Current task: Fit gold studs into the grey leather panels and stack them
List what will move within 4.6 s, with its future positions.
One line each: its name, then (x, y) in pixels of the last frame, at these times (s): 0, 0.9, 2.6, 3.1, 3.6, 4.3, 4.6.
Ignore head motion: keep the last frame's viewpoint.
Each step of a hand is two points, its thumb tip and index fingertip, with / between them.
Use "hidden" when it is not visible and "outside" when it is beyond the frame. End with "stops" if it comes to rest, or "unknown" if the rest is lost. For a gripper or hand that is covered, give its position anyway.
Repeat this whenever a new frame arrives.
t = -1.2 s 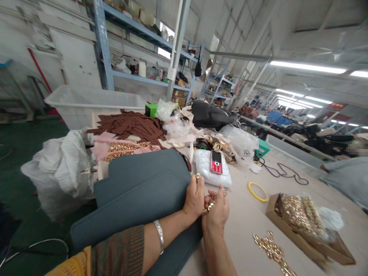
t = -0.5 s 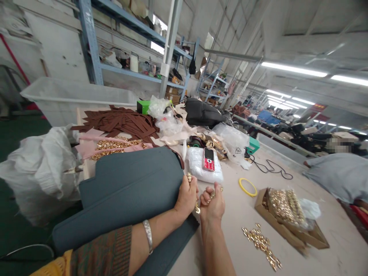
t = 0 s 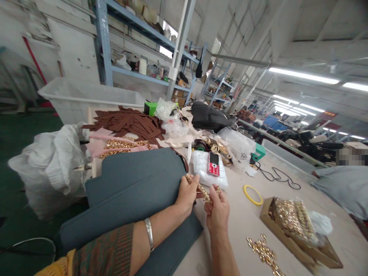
bunch of gold stud fittings: (194, 184) (193, 179) (190, 180) (194, 186) (195, 185) (203, 199) (202, 198)
short strip of gold washers: (217, 191) (213, 192) (216, 193) (216, 194) (214, 191) (226, 203) (224, 204)
left hand: (197, 175)/(197, 177) (207, 183)/(192, 172) (204, 180)/(192, 169) (209, 187)/(208, 190) (213, 191)/(205, 186) (217, 213)/(214, 211) (214, 209)/(214, 208)
right hand: (212, 187)/(214, 186) (207, 189)/(209, 190) (212, 191)/(210, 191) (209, 190)/(206, 187) (211, 188)/(206, 189) (240, 189)/(230, 190) (238, 188)/(229, 190)

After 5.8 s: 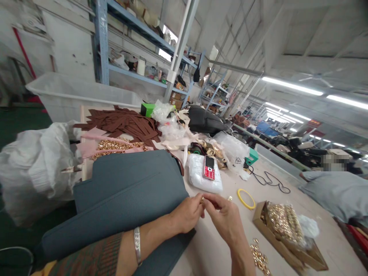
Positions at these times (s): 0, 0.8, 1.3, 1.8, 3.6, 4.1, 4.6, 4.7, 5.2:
bunch of gold stud fittings: (202, 201) (201, 198) (200, 197) (182, 199) outside outside outside outside outside
grey leather panel: (121, 213) (121, 213) (121, 213) (121, 213) outside outside outside outside outside
left hand: (206, 204)/(209, 208) (203, 206)/(207, 207) (205, 201)/(207, 199) (201, 206)/(209, 212) outside outside outside outside outside
right hand: (206, 200)/(200, 196) (206, 202)/(199, 198) (214, 191)/(215, 189) (165, 232)/(168, 231) unknown

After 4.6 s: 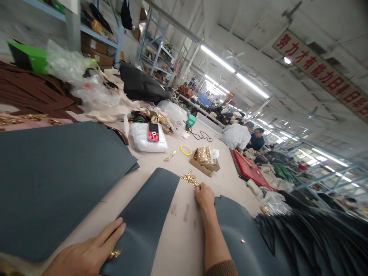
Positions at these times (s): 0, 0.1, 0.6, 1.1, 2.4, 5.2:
bunch of gold stud fittings: (114, 254) (122, 254) (118, 264) (118, 268) (174, 264) hidden
grey leather panel: (144, 222) (149, 225) (145, 218) (143, 225) (215, 239) hidden
grey leather panel: (55, 180) (55, 180) (55, 180) (55, 180) (55, 180) (69, 244)
gold stud: (196, 186) (201, 190) (130, 224) hidden (203, 222) hidden
left hand: (88, 268)/(126, 227) outside/(128, 231) (104, 269)/(122, 245) (105, 266)/(120, 248) (172, 247)/(187, 237) unknown
right hand: (201, 188)/(200, 189) (200, 188)/(198, 190) (124, 225)/(131, 221) (123, 227)/(119, 234) (251, 221)/(249, 203) (85, 257)/(82, 270)

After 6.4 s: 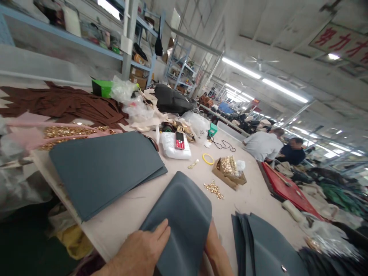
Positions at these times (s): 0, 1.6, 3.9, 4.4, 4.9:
bunch of gold stud fittings: hidden (129, 247) (167, 259) hidden hidden
grey leather panel: (179, 222) (172, 222) (256, 247) (256, 247) hidden
left hand: (143, 256)/(170, 229) (157, 263)/(164, 252) (166, 265)/(180, 237) (145, 258)/(160, 249) (130, 258)/(145, 245)
right hand: (197, 208)/(194, 208) (169, 230)/(166, 238) unknown

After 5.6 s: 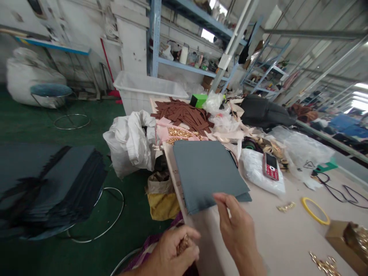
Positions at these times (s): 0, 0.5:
grey leather panel: (207, 172) (210, 222)
left hand: (198, 248)/(200, 243) (190, 227)/(191, 222)
right hand: (218, 201)/(212, 199) (219, 256)/(212, 262)

